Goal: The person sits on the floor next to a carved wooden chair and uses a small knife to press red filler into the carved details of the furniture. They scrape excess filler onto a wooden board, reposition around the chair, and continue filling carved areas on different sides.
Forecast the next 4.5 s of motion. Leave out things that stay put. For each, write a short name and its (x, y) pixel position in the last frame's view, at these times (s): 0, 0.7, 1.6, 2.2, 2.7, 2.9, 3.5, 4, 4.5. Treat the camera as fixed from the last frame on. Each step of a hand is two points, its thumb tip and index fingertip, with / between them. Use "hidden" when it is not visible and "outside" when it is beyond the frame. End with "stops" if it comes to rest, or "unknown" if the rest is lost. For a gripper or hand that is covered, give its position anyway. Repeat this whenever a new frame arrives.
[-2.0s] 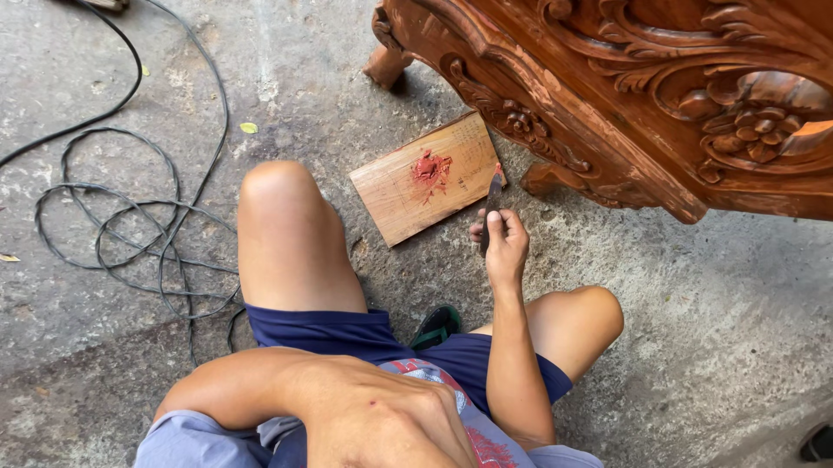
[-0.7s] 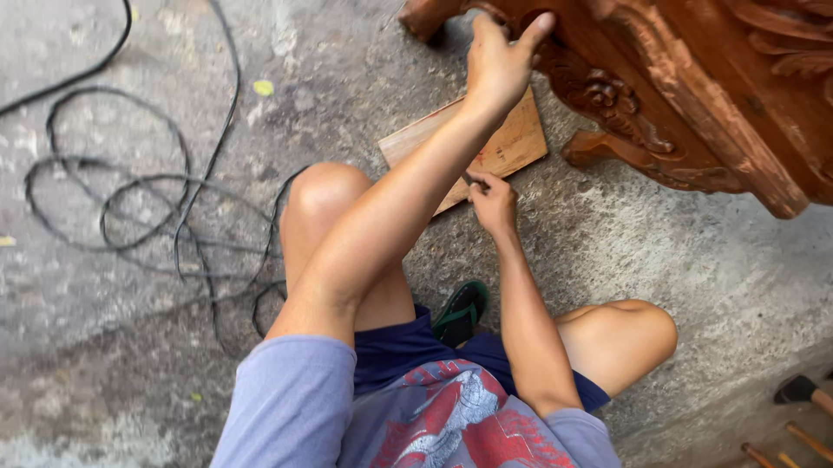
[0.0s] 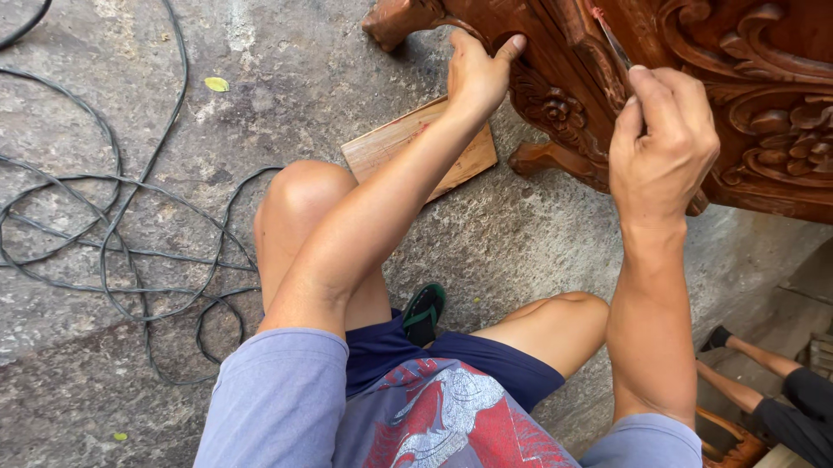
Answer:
small knife with black handle: (622, 58) (617, 73) (622, 41) (651, 146) (587, 92) (618, 119) (664, 119) (649, 106) (682, 167)
left hand: (521, 37)/(467, 37) (518, 41)/(470, 38) (509, 41)/(463, 38) (510, 46)/(462, 42) (498, 48)/(458, 46) (498, 48)/(460, 45) (497, 47)/(455, 41) stops
right hand: (640, 100)/(635, 73) (616, 110)/(616, 85) (670, 88)/(647, 60) (640, 164)/(640, 157) (581, 114)/(586, 91) (607, 152)/(611, 130) (669, 167)/(670, 140) (673, 146)/(665, 122) (695, 198)/(694, 171)

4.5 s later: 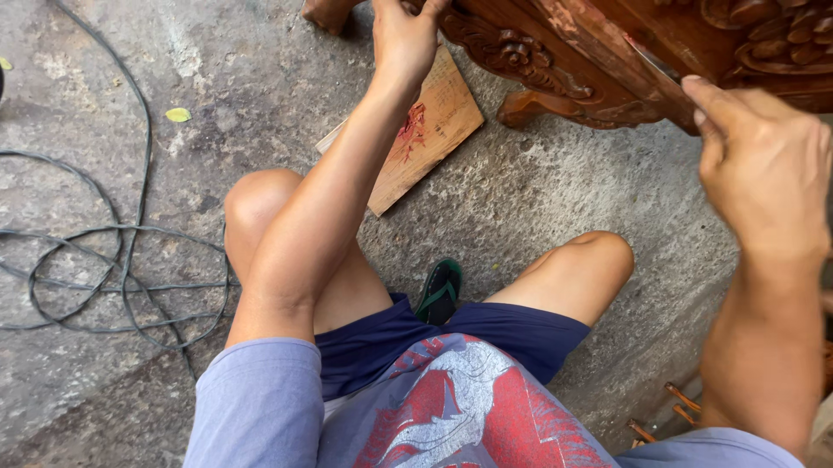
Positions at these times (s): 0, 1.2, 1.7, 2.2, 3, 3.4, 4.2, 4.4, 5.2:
small knife with black handle: (674, 78) hidden hidden hidden (665, 63) (609, 83) (611, 48) (640, 67) hidden
left hand: outside outside outside outside outside/(424, 1) outside/(414, 10) outside/(412, 23) outside/(412, 14) outside
right hand: (696, 111)/(688, 80) outside outside unknown

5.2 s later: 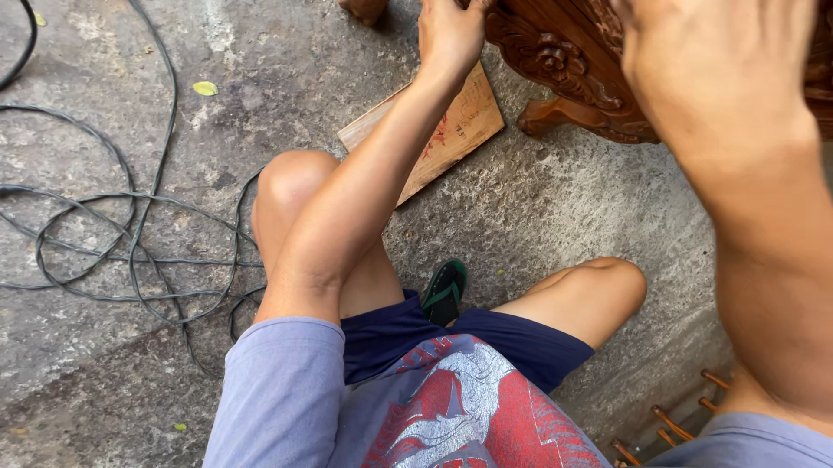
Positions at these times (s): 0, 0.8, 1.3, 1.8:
small knife with black handle: hidden (741, 109) (748, 128) (754, 147)
right hand: outside (756, 157)/(757, 129) (677, 41)/(671, 17) (760, 190)/(763, 171)

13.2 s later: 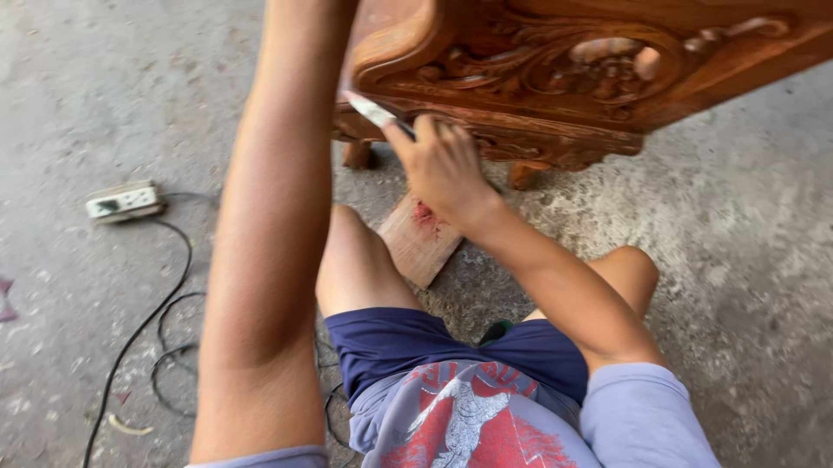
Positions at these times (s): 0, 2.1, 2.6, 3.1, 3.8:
small knife with black handle: (388, 121) (430, 150) (438, 155) (449, 238) (471, 227)
right hand: (417, 138)/(393, 112) (396, 197)/(438, 150) (405, 186)/(424, 161) (463, 261)/(454, 257) (479, 242)/(483, 244)

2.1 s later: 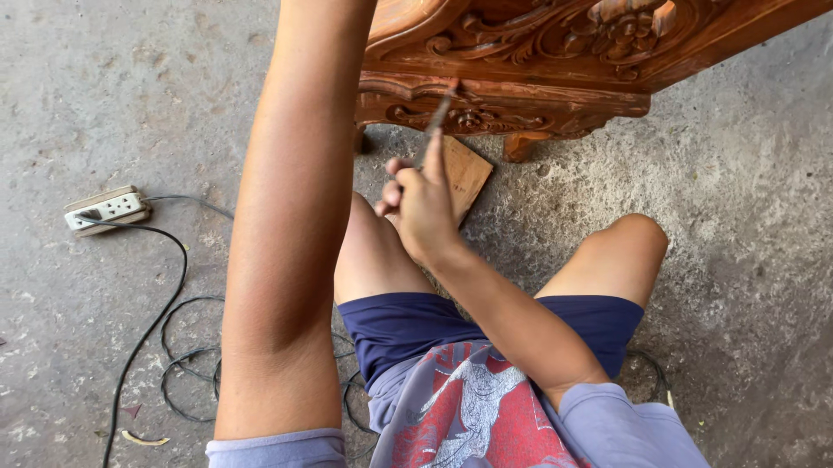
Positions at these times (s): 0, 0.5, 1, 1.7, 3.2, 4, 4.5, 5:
small knife with black handle: (433, 127) (440, 132) (455, 217) (470, 204) (469, 200) (464, 214) (461, 222) (643, 148)
right hand: (403, 179)/(440, 126) (410, 167)/(425, 139) (472, 238)/(461, 236) (480, 219)/(483, 220) (478, 205)/(473, 196) (450, 219)/(457, 214) (461, 222)/(456, 215) (639, 153)/(648, 144)

